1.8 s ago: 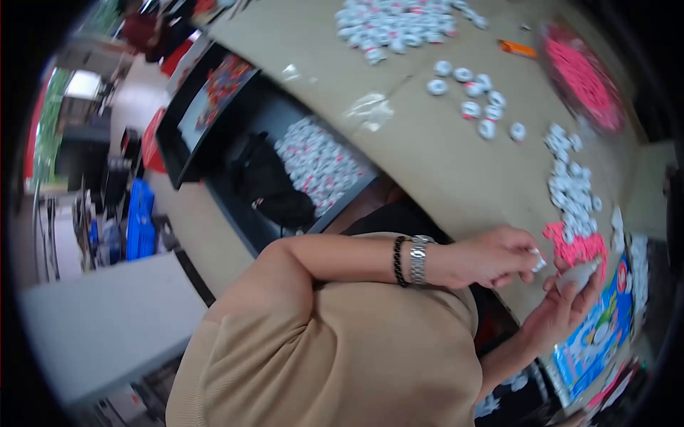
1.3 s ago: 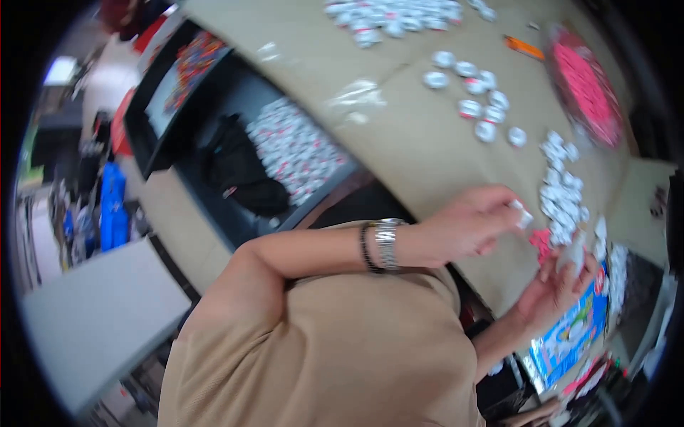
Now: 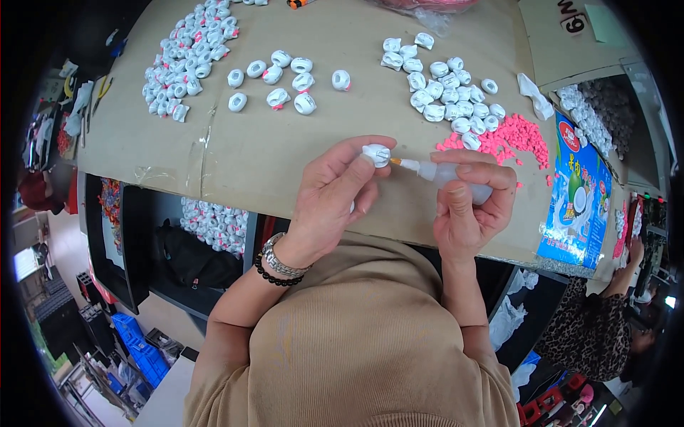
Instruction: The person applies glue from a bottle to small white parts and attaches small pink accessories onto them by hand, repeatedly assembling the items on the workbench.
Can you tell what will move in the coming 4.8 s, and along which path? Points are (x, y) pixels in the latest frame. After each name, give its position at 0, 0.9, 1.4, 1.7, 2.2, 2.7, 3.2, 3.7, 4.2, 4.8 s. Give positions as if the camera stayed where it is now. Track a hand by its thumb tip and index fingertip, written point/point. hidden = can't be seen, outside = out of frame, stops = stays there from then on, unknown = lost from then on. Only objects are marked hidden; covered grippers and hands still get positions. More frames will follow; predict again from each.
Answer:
small glue bottle with orange tip: (447, 176) (453, 175) (453, 180) (483, 177) (516, 191) (483, 181) (479, 187) (464, 194) (472, 202) (461, 200)
small white plastic part: (375, 155) (377, 153) (377, 153) (377, 153) (376, 154) (390, 173) (399, 183) (408, 187) (395, 176) (409, 186)
small white plastic part: (352, 207) hidden hidden (354, 205) (351, 206) (360, 224) (366, 232) (375, 234) (364, 226) hidden
right hand: (456, 183)/(470, 173) (453, 183)/(468, 175) (454, 186)/(473, 178) (486, 182)/(502, 170) (487, 181)/(501, 173) (471, 177)/(478, 168) (473, 181)/(478, 171) (459, 187)/(461, 179) (460, 196)/(461, 182) (457, 197)/(459, 188)

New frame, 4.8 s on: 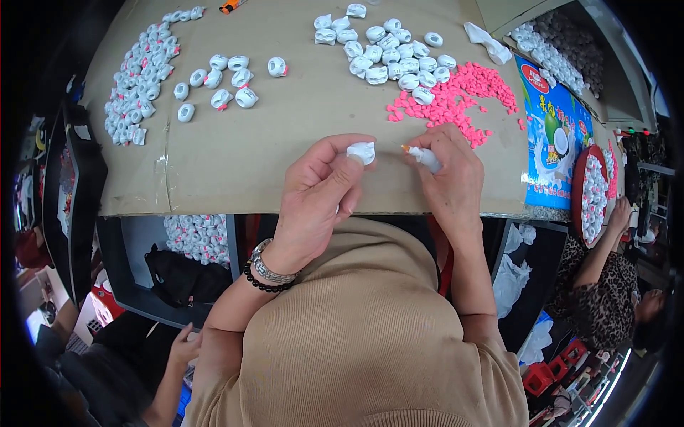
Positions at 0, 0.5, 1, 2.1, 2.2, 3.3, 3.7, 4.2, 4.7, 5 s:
small glue bottle with orange tip: (426, 159) (422, 145) (429, 169) (517, 163) (522, 159) (310, 4) (318, 15) outside (640, 128) (640, 167)
small white plastic part: (361, 153) (358, 150) (373, 161) (402, 175) (407, 179) (377, 176) (372, 175) (369, 175) (389, 207) (414, 215)
tiny pink accessory: (407, 153) (397, 159) (383, 168) hidden hidden hidden hidden hidden hidden hidden
black mesh waist bag: (187, 279) (187, 279) (187, 279) (187, 279) (187, 279) (280, 134) (279, 134) (267, 145) (269, 179) (312, 174)
left hand: (357, 156)/(368, 142) (352, 152)/(365, 140) (373, 167)/(380, 148) (409, 188)/(402, 182) (411, 190)/(404, 184) (376, 182)/(364, 177) (373, 182)/(367, 173) (373, 181)/(368, 171) (386, 211)/(384, 200) (412, 220)/(408, 211)
right hand: (422, 157)/(421, 146) (414, 152)/(420, 140) (385, 171)/(397, 159) (480, 142)/(493, 141) (479, 135)/(493, 133) (284, 41)/(264, 28) (297, 71)/(290, 30) (369, 42)/(376, 9) (624, 181)/(616, 121) (624, 194)/(622, 152)

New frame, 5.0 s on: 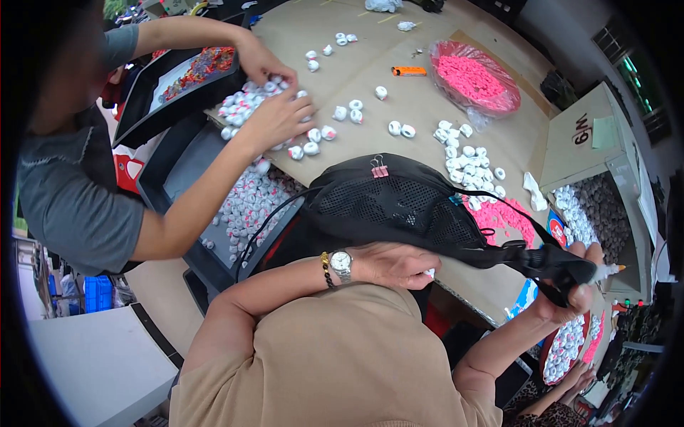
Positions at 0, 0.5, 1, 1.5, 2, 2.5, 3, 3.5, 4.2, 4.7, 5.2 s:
small glue bottle with orange tip: (597, 273) (592, 279) (606, 268) (594, 259) (592, 273) (599, 262) hidden hidden hidden hidden hidden
small white plastic part: (430, 273) (424, 338) (434, 313) (410, 245) (385, 251) (257, 202) hidden hidden hidden hidden hidden
black mesh waist bag: (390, 205) (392, 205) (405, 202) (390, 199) (399, 204) (415, 204) (436, 192) (449, 189) (465, 206) (480, 208) (452, 196)
left hand: (426, 276)/(427, 269) (421, 335)/(430, 330) (421, 325)/(425, 320) (414, 269)/(426, 262) (390, 266)/(395, 257) (264, 203)/(260, 200) (248, 276)/(252, 280) (270, 305)/(276, 314) (287, 296)/(291, 300) (300, 296)/(303, 299) (289, 316)/(287, 312)
right hand: (579, 286)/(587, 267) (578, 277)/(584, 253) (591, 277)/(595, 252) (581, 259)/(584, 255) (576, 275)/(580, 259) (589, 260)/(588, 246) (608, 232)/(597, 231) (615, 228)/(607, 211) (619, 241)/(614, 233) (621, 221)/(618, 219) (600, 188)/(597, 177)

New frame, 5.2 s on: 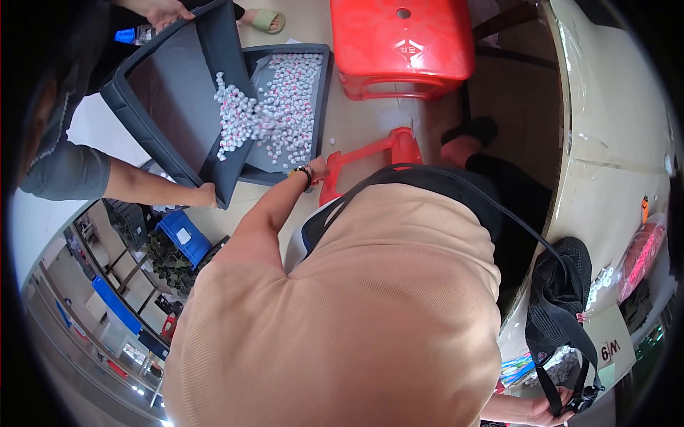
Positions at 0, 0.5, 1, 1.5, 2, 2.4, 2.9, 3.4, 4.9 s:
black mesh waist bag: (559, 294) (560, 291) (559, 286) (558, 286) (549, 273) (546, 274) (544, 272) (535, 274) (553, 271)
left hand: (330, 172)/(329, 165) (325, 172)/(322, 167) (321, 176)/(316, 179) (339, 161)/(338, 162) (348, 149)/(346, 152) (402, 121)/(399, 106) (422, 62)/(403, 28) (401, 51)/(378, 16) unknown
right hand: (571, 413)/(577, 405) (577, 413)/(592, 394) (564, 404)/(582, 403) (553, 419)/(576, 410) (557, 406)/(563, 394) (556, 395)/(566, 397) (560, 397)/(565, 392) (563, 400)/(565, 388) (577, 420)/(587, 407)

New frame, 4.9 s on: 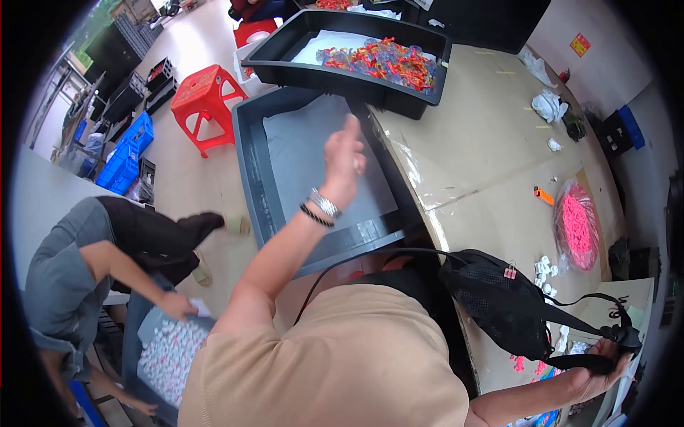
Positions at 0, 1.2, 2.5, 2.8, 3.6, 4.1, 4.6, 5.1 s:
small white plastic part: hidden (241, 142) hidden hidden hidden (312, 141) (311, 138) hidden
black mesh waist bag: (495, 299) (487, 295) (491, 297) (491, 298) (497, 298) (493, 297) (510, 296) (521, 291)
black tray of colorful parts: (353, 60) (265, 90) (278, 106) (271, 109) (272, 104) (273, 106) (268, 113) (272, 124)
left hand: (356, 116)/(362, 132) (239, 119)/(236, 126) (280, 125)/(276, 129) (284, 123)/(280, 129) (303, 113)/(303, 123) (295, 108)/(305, 124) (288, 110)/(301, 124) (429, 253)/(433, 204)
right hand: (626, 358)/(628, 342) (609, 345)/(613, 329) (616, 325)/(619, 318) (611, 322)/(616, 312) (618, 317)/(615, 313) (620, 333)/(618, 331) (619, 342)/(618, 328) unknown

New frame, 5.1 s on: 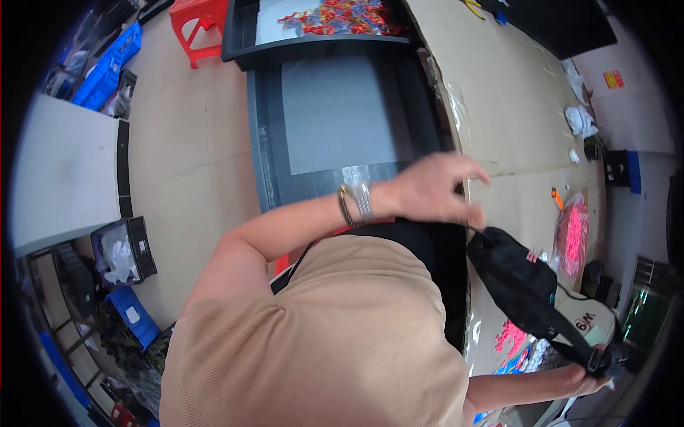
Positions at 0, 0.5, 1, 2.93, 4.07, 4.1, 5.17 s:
small glue bottle with orange tip: (609, 384) hidden hidden (313, 218) (504, 267) (507, 272) (503, 332)
black mesh waist bag: (515, 278) (537, 275) (474, 175) (307, 146) hidden hidden hidden
left hand: (478, 228)/(487, 177) (517, 237)/(523, 222) (384, 19)/(378, 29) (235, 96)/(247, 96) (442, 237)/(450, 231) (447, 246)/(454, 240) (519, 174)/(520, 153)

